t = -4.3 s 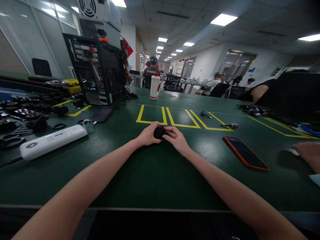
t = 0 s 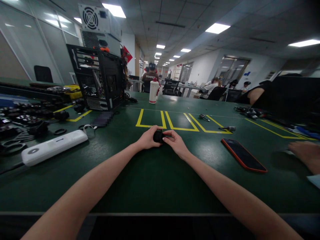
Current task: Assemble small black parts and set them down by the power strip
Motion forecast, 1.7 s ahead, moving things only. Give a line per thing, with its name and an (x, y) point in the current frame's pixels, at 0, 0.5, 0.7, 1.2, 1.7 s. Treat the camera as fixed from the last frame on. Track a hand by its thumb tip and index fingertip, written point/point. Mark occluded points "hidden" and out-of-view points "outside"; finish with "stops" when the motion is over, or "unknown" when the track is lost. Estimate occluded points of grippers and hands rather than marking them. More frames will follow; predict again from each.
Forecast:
left hand: (161, 144)/(163, 130) (160, 143)/(162, 130) (160, 142)/(161, 129) (159, 140)/(158, 129) (162, 137)/(159, 127)
right hand: (164, 139)/(164, 133) (163, 143)/(165, 134) (164, 142)/(166, 132) (166, 145)/(167, 134) (166, 141)/(168, 131)

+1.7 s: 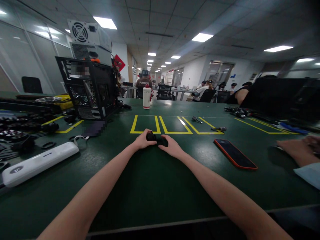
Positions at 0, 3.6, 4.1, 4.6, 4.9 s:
round black plastic part: (151, 137) hidden hidden (51, 182) (123, 152)

